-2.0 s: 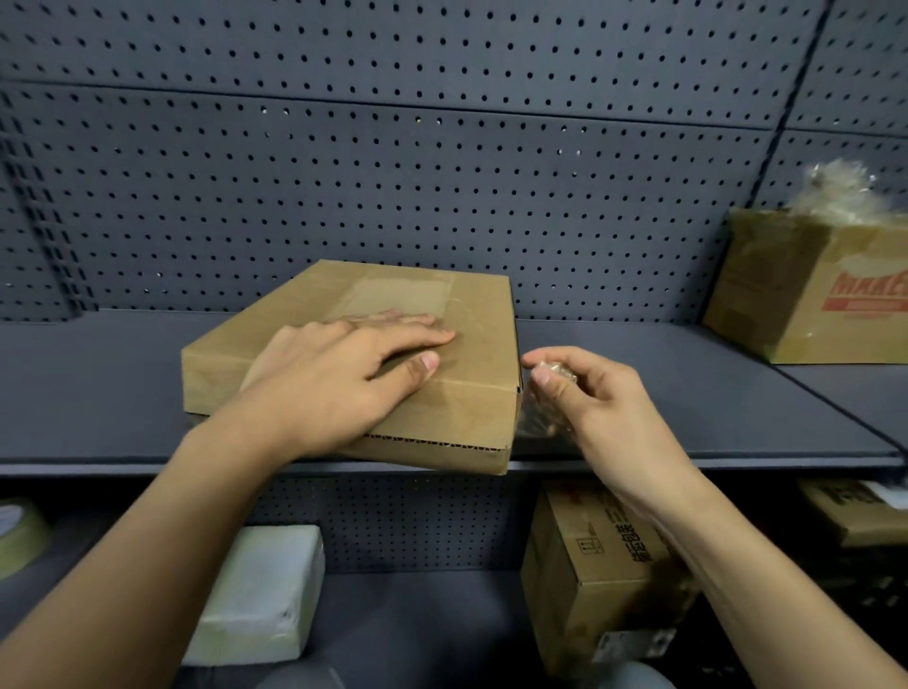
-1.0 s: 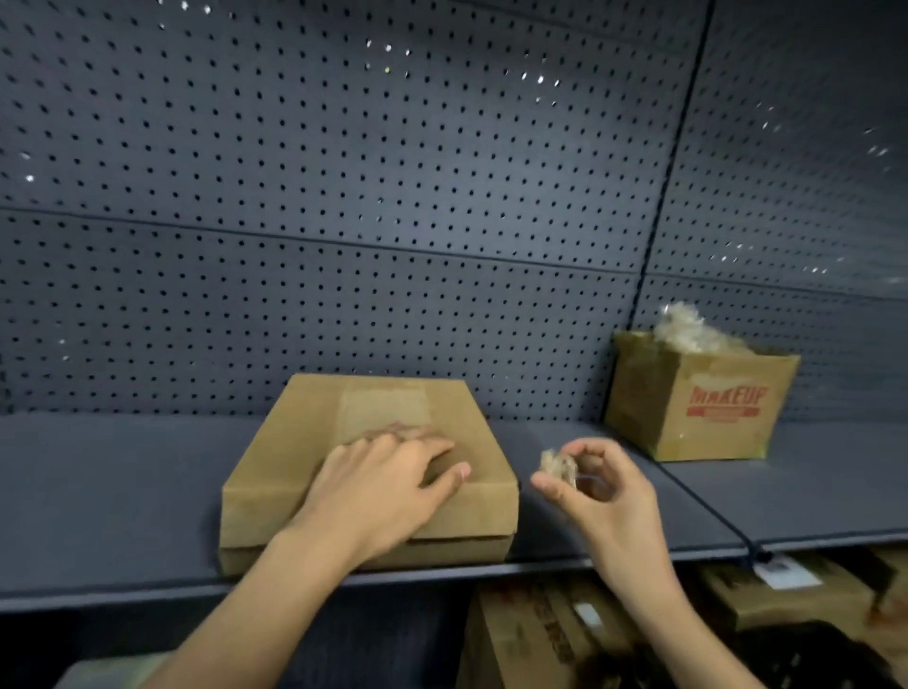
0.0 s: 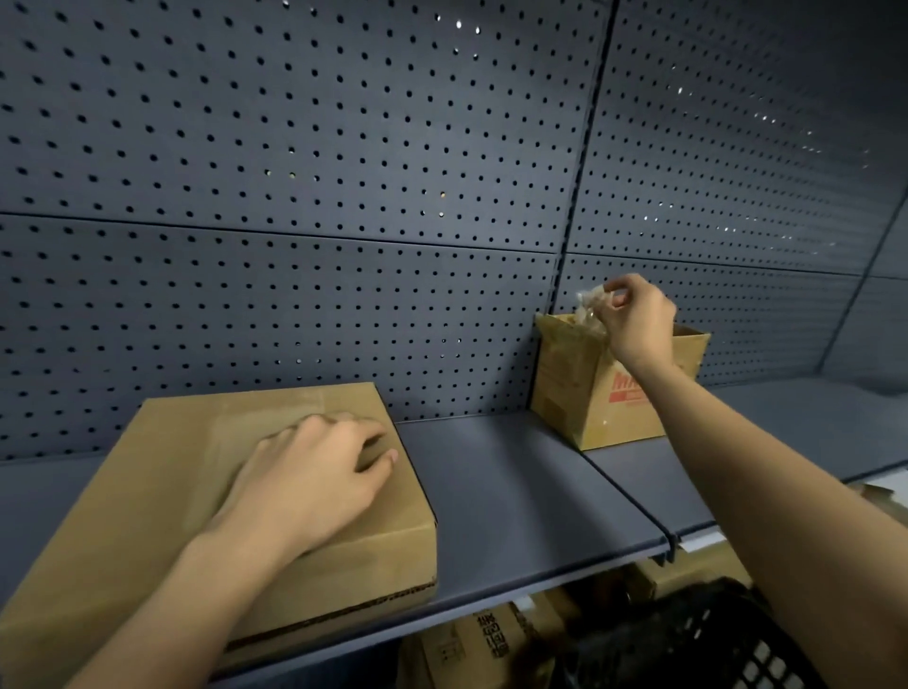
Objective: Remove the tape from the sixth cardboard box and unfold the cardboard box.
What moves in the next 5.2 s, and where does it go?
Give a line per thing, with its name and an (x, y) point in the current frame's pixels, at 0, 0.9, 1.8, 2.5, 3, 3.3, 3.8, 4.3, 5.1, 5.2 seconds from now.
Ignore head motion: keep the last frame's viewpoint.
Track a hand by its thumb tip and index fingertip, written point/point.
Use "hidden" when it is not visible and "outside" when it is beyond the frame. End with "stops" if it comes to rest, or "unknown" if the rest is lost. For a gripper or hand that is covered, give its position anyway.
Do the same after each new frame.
plain brown cardboard box: (241, 511) (241, 511) (241, 511) (236, 539) (228, 550) (230, 554) (237, 567) (214, 576) (225, 556) (226, 557)
left hand: (395, 438)/(390, 414) (395, 459)/(387, 436) (345, 472)/(338, 440) (204, 661)/(198, 512) (200, 652)/(197, 528) outside/(200, 528) outside/(179, 546) (75, 625)/(87, 592) (38, 684)/outside outside/(68, 552)
right hand: (604, 302)/(608, 293) (612, 317)/(606, 309) (546, 319)/(546, 318) (335, 627)/(336, 499) (355, 616)/(337, 505) (353, 637)/(330, 508) (361, 634)/(343, 527) (349, 542)/(374, 549) (379, 574)/(375, 481) (401, 585)/(371, 516)

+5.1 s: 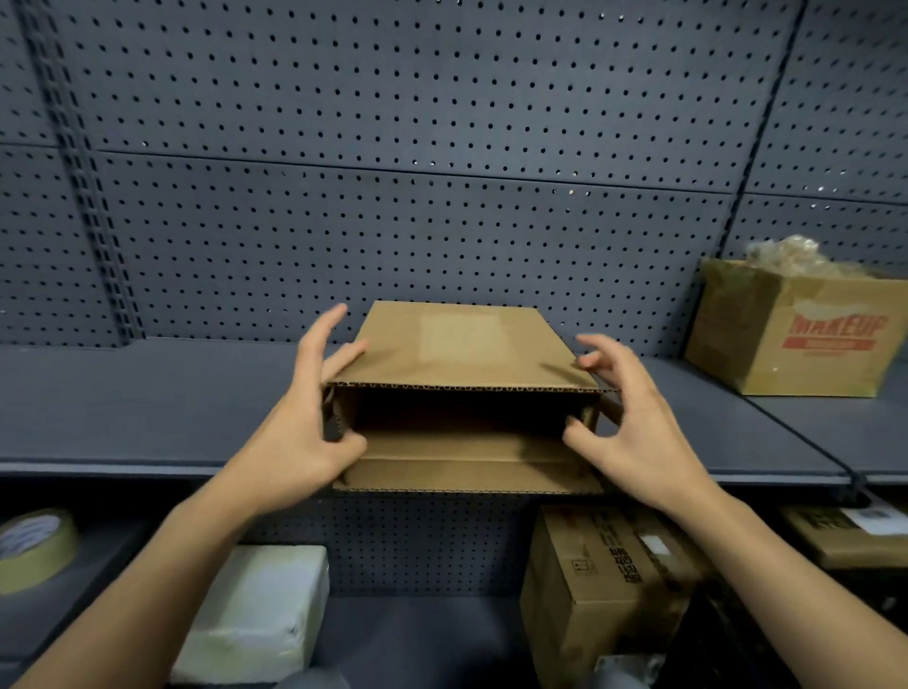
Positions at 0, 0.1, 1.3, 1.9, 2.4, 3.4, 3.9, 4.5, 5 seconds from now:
plain brown cardboard box: (463, 376) (462, 378) (470, 380) (486, 269) (484, 288) (490, 328) (481, 379) stops
left hand: (356, 432)/(353, 309) (343, 439)/(383, 348) (403, 331)/(391, 363) (401, 295)/(388, 224) (359, 203)/(379, 228) (389, 300)/(371, 295) (427, 445)/(379, 342) (451, 450)/(440, 370) (437, 423)/(437, 391)
right hand: (563, 420)/(570, 340) (583, 427)/(564, 369) (531, 331)/(543, 360) (571, 279)/(605, 206) (651, 195)/(611, 230) (594, 347)/(607, 270) (576, 455)/(584, 356) (580, 438)/(562, 380) (600, 405)/(575, 382)

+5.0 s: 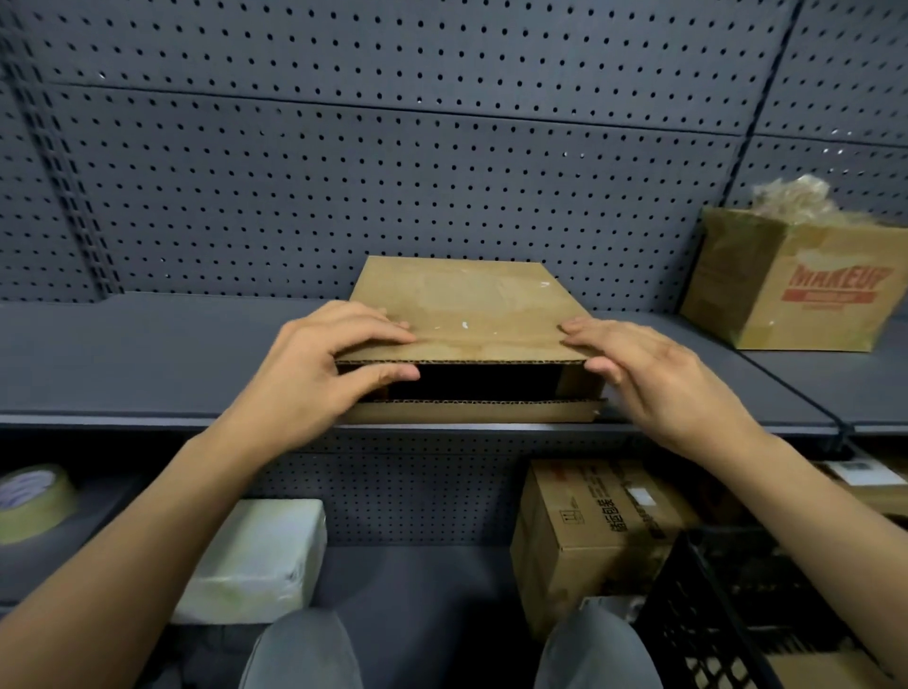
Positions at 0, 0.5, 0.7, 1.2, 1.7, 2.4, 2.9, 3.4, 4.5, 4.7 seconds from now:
plain brown cardboard box: (465, 327) (466, 325) (463, 321) (462, 324) (484, 335) (490, 338) (488, 374) (485, 375) (513, 349) (567, 339)
left hand: (418, 371)/(419, 339) (407, 288)/(401, 308) (410, 296)/(403, 304) (392, 359)/(361, 255) (326, 395)/(380, 314) (429, 309)/(422, 278) (460, 358)/(444, 321) (453, 347)/(445, 324) (425, 341)/(381, 266) (465, 335)/(427, 248)
right hand: (589, 353)/(565, 332) (586, 281)/(588, 320) (589, 286)/(585, 313) (545, 359)/(591, 266) (632, 402)/(606, 341) (541, 311)/(541, 281) (550, 372)/(554, 333) (535, 353)/(555, 348) (590, 333)/(649, 255) (665, 332)/(750, 237)

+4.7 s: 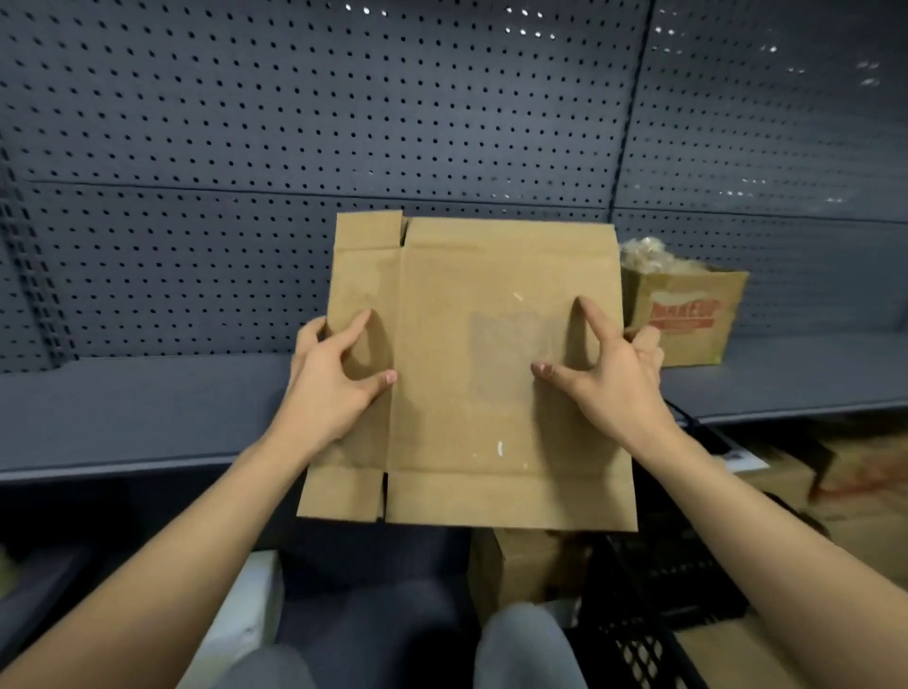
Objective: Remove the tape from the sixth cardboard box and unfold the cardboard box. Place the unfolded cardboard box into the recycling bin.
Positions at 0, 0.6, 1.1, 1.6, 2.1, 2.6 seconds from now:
plain brown cardboard box: (471, 369) (824, 512) outside outside outside outside
left hand: (395, 372)/(363, 308) (720, 459)/(709, 388) (787, 622)/(790, 561) (740, 633)/(757, 592) (717, 665)/(758, 630) outside/(767, 667)
right hand: (536, 359)/(585, 290) outside outside outside outside outside

